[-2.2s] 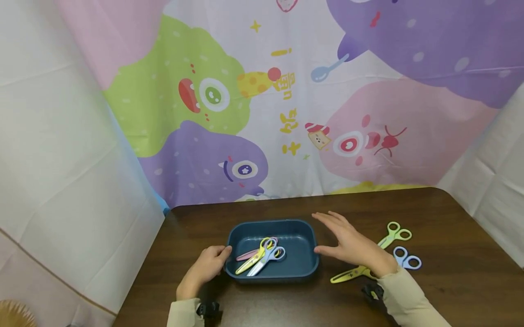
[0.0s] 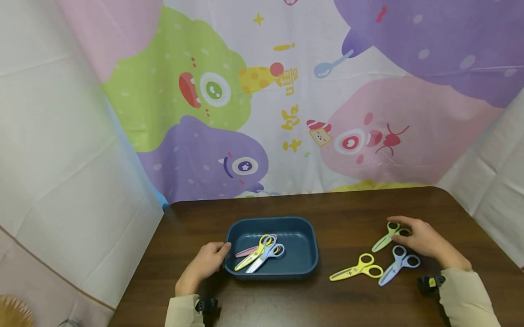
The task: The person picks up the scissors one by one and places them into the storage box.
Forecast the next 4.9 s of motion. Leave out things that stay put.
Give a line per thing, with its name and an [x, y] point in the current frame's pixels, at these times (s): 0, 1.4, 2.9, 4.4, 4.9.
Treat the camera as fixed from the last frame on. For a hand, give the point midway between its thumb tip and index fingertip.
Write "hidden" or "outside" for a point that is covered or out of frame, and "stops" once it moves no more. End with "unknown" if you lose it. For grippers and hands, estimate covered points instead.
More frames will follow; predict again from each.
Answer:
light green scissors: [389, 236] [396, 240] [392, 236] [372, 227] [361, 221]
right hand: [380, 225] [398, 235] [391, 232] [371, 223] [361, 218]

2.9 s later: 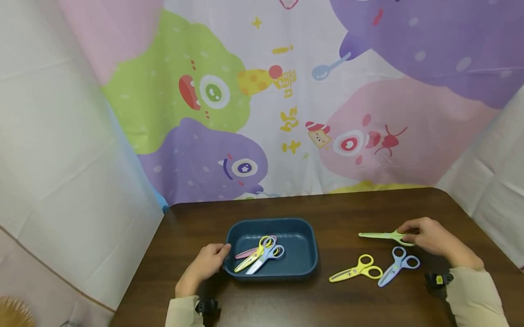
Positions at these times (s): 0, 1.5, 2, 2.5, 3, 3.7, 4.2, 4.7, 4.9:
light green scissors: [391, 236] [370, 228] [360, 222] [352, 218] [344, 214] [334, 213] [327, 213] [320, 212] [315, 213]
right hand: [390, 233] [370, 223] [361, 218] [352, 213] [345, 210] [337, 208] [330, 209] [323, 208] [318, 208]

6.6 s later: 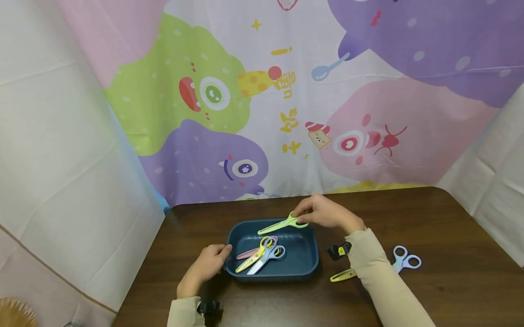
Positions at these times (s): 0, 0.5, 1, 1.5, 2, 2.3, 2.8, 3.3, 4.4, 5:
light green scissors: [286, 223] [283, 224] [282, 223] [280, 225] [278, 227] [278, 228] [277, 229] [276, 230] [273, 233] [271, 234]
right hand: [290, 217] [288, 217] [286, 217] [285, 218] [284, 219] [283, 221] [283, 222] [282, 223] [279, 225] [276, 226]

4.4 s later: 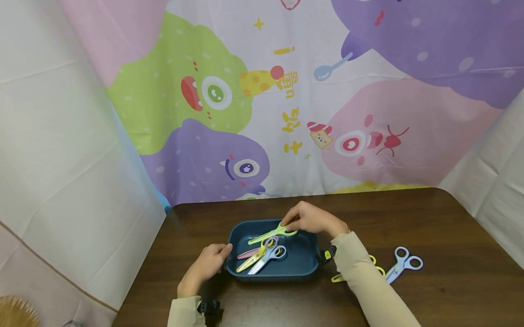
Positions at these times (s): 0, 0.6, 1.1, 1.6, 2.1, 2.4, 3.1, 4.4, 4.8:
light green scissors: [274, 233] [272, 234] [268, 238] [263, 245] [262, 251] [264, 253] [268, 268] stops
right hand: [280, 225] [277, 226] [273, 229] [269, 233] [267, 238] [269, 239] [268, 232] [287, 224] [309, 226]

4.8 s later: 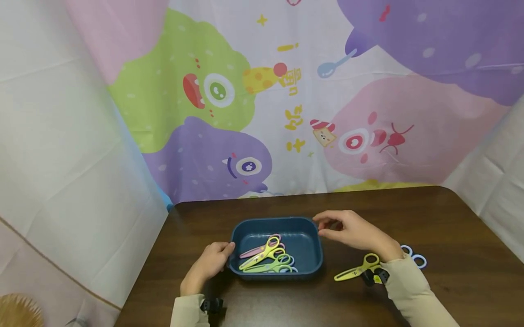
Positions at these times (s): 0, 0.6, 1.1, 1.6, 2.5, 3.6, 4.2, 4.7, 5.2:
right hand: [311, 225] [338, 224] [362, 225] [378, 225] [396, 241] [397, 251] [399, 253] [398, 253] [401, 248]

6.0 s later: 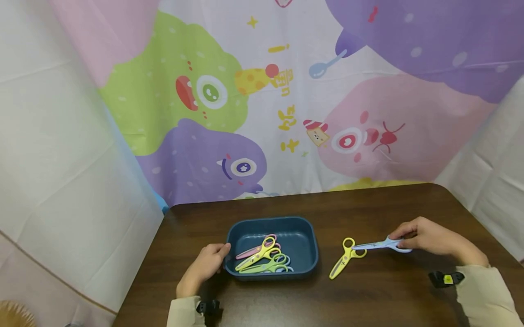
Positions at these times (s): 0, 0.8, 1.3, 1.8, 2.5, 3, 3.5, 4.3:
light blue scissors: [383, 244] [368, 237] [357, 232] [347, 230] [329, 229] [319, 227] [313, 228] [305, 229]
right hand: [383, 239] [369, 232] [358, 227] [349, 226] [332, 225] [323, 222] [317, 223] [308, 224]

